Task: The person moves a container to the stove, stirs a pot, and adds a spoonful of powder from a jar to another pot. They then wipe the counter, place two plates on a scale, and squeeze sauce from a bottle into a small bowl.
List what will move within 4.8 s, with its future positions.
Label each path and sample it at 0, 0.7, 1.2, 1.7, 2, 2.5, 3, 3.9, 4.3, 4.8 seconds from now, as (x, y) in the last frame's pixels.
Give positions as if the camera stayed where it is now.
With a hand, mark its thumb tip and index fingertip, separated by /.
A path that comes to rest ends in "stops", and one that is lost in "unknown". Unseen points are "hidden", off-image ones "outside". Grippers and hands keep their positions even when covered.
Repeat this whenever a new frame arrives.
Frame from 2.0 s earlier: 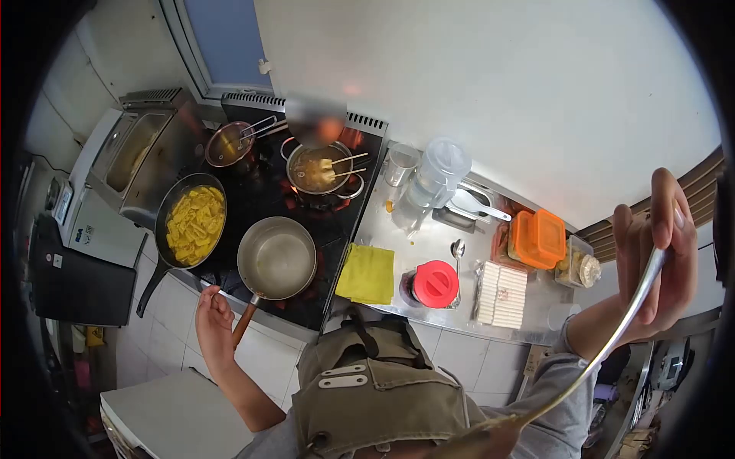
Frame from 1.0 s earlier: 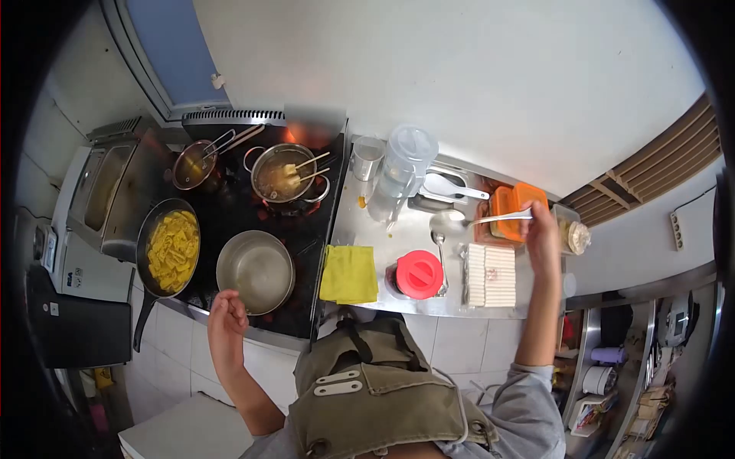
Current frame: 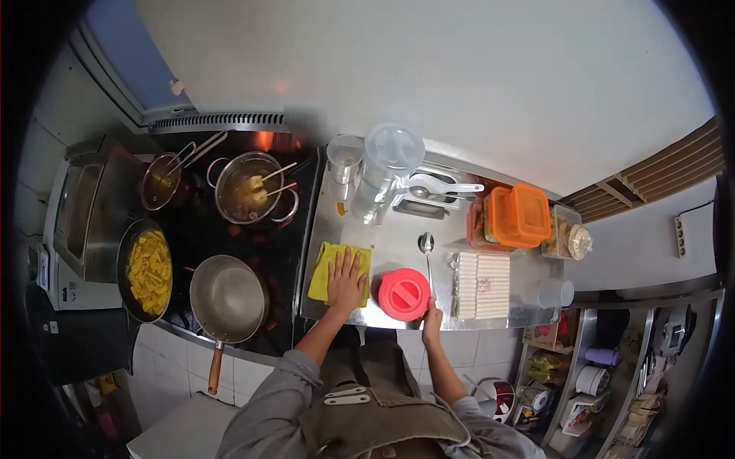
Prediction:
yellow cloth: (341, 273) (346, 216) (337, 203) (336, 263) (344, 287) (398, 228) (395, 304) (365, 295) (328, 279) (338, 297)
glass jug with red lid: (404, 294) (429, 300) (422, 294) (426, 305) (430, 309) (444, 323) (456, 326) (447, 315) (380, 272) (242, 209)
left hand: (365, 276)/(357, 255) (370, 217)/(365, 196) (358, 203)/(352, 182) (360, 267)/(352, 244) (368, 290)/(363, 265) (419, 231)/(419, 212) (411, 313)/(414, 292) (387, 305)/(392, 283) (357, 279)/(349, 258) (368, 297)/(359, 275)
right hand: (435, 297)/(421, 314) (460, 312)/(446, 322) (453, 307)/(440, 322) (458, 314)/(445, 327) (459, 321)/(446, 334) (468, 339)/(454, 348) (478, 343)/(463, 350) (480, 323)/(466, 329) (449, 265)/(428, 266) (303, 184)/(304, 205)

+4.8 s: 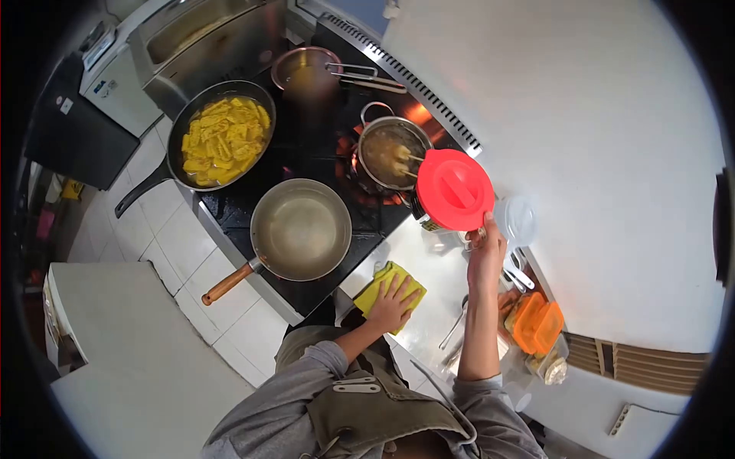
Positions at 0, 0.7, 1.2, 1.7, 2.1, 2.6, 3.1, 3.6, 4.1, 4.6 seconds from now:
yellow cloth: (390, 295) (382, 297) (377, 298) (375, 298) (375, 298) (376, 298) (374, 296) (384, 295) (417, 295) (461, 247)
glass jug with red lid: (452, 195) (434, 171) (428, 169) (427, 167) (427, 166) (427, 169) (442, 189) (435, 285) (411, 311) (448, 350)
right hand: (493, 214)/(477, 226) (475, 167)/(468, 192) (468, 157)/(470, 186) (466, 152)/(469, 180) (467, 152)/(469, 180) (465, 184)/(451, 187) (478, 210)/(469, 206) (465, 300)/(457, 291) (432, 327)/(420, 332) (464, 366)/(455, 366)

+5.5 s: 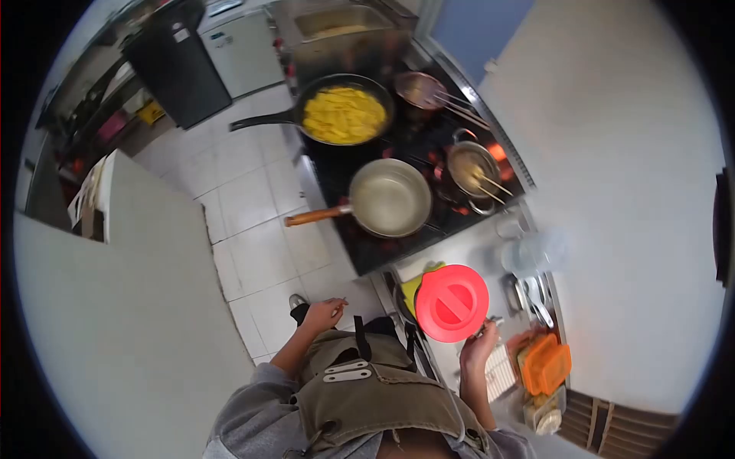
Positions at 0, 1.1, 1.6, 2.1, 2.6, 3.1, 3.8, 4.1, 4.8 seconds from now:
glass jug with red lid: (449, 303) (167, 73) (141, 35) (122, 12) (125, 1) (125, 7) hidden hidden hidden
left hand: (343, 312)/(348, 305) (176, 244)/(181, 247) (159, 180)/(163, 183) (140, 154)/(143, 157) (121, 146)/(124, 148) (103, 138)/(105, 140) (141, 107)/(142, 111) (159, 105)/(161, 107) (270, 96)/(272, 98)
right hand: (488, 319)/(479, 321) (183, 62)/(177, 70) (151, 22)/(148, 27) (130, 2)/(129, 5) outside (126, 2)/(127, 5) (127, 31)/(132, 29) (156, 69)/(160, 73) (269, 119)/(271, 121)

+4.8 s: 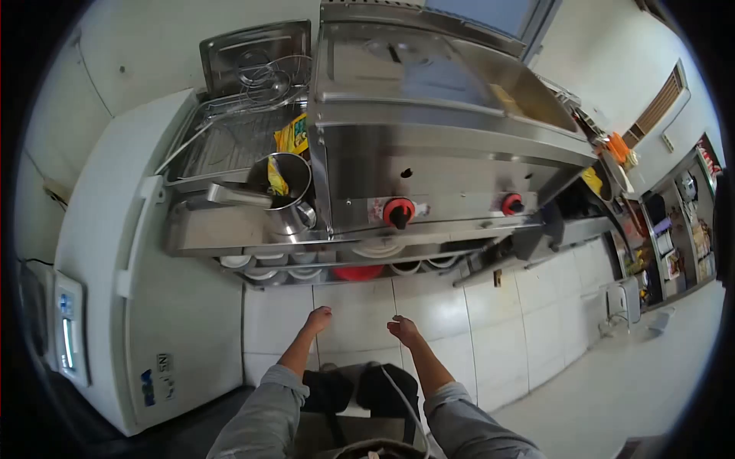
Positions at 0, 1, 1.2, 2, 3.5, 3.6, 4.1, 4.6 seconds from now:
round red plate: (358, 271) (364, 268) (377, 274) (419, 319) (51, 153) (65, 116) (111, 119) hidden
round red plate: hidden hidden (339, 270) (366, 271) hidden hidden hidden (28, 254)
left hand: (329, 312)/(329, 310) (338, 269)/(331, 266) (342, 267)/(330, 265) (336, 255)/(329, 251) unknown
right hand: (396, 317)/(391, 316) (387, 267)/(390, 264) (400, 278)/(402, 273) (447, 338)/(448, 331) (132, 171)/(145, 159) (133, 131)/(145, 122) (162, 120)/(173, 114) (97, 230)/(107, 226)

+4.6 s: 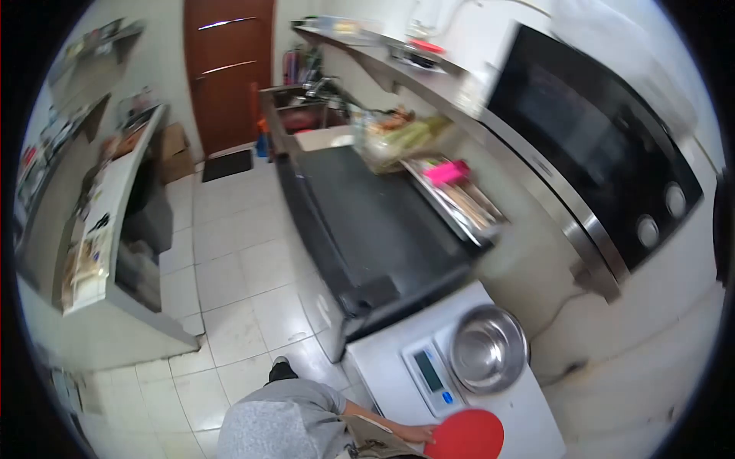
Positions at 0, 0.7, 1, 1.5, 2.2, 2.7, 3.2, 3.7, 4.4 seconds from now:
round red plate: (465, 437) hidden hidden hidden hidden hidden (470, 458) stops
left hand: (433, 439)/(438, 428) (178, 229)/(187, 232) (172, 272)/(175, 276) (163, 240)/(164, 244) (160, 182)/(161, 186) (170, 161)/(171, 165) (185, 164)/(187, 170) (222, 189)/(225, 193) (216, 269)/(222, 272)
right hand: (464, 442)/(462, 446) (277, 268)/(282, 274) (272, 241)/(275, 245) (208, 157)/(209, 158) (175, 146)/(178, 148) (171, 145)/(173, 147) (179, 155)/(180, 156) (162, 212)/(163, 213) (164, 283)/(164, 285)

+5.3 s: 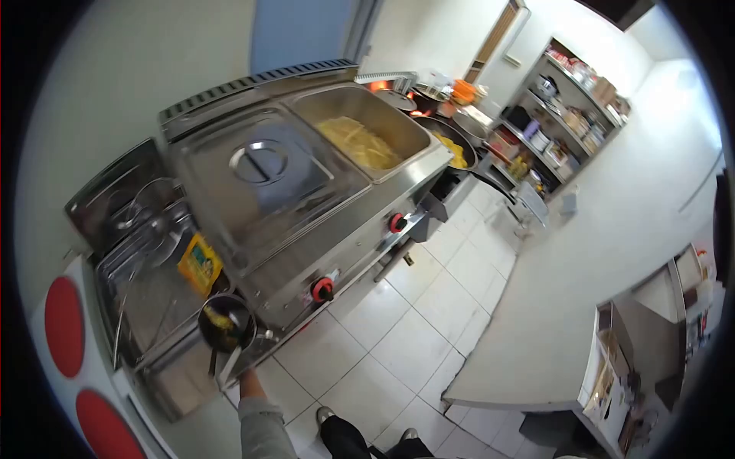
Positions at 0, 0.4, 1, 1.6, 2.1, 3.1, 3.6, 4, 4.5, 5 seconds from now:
small white bowl: hidden hidden (351, 420) (571, 455) (606, 419) (611, 415) (617, 411) stops
small white divided sauce dish: hidden hidden (359, 425) outside (594, 454) (619, 416) stops
squeeze bottle of orange sauce: hidden hidden hidden (707, 300) (707, 300) (707, 300) (708, 298) hidden hidden (631, 434)
left hand: (255, 341)/(241, 334) (252, 340)/(238, 334) (363, 427)/(350, 411) outside/(587, 446) (610, 429)/(619, 411) (615, 423)/(620, 404) (620, 418)/(625, 399) unknown
right hand: outside outside (459, 458)/outside outside/(577, 458) (600, 458)/(594, 456) (648, 409)/(646, 411) (708, 295)/(710, 286) unknown

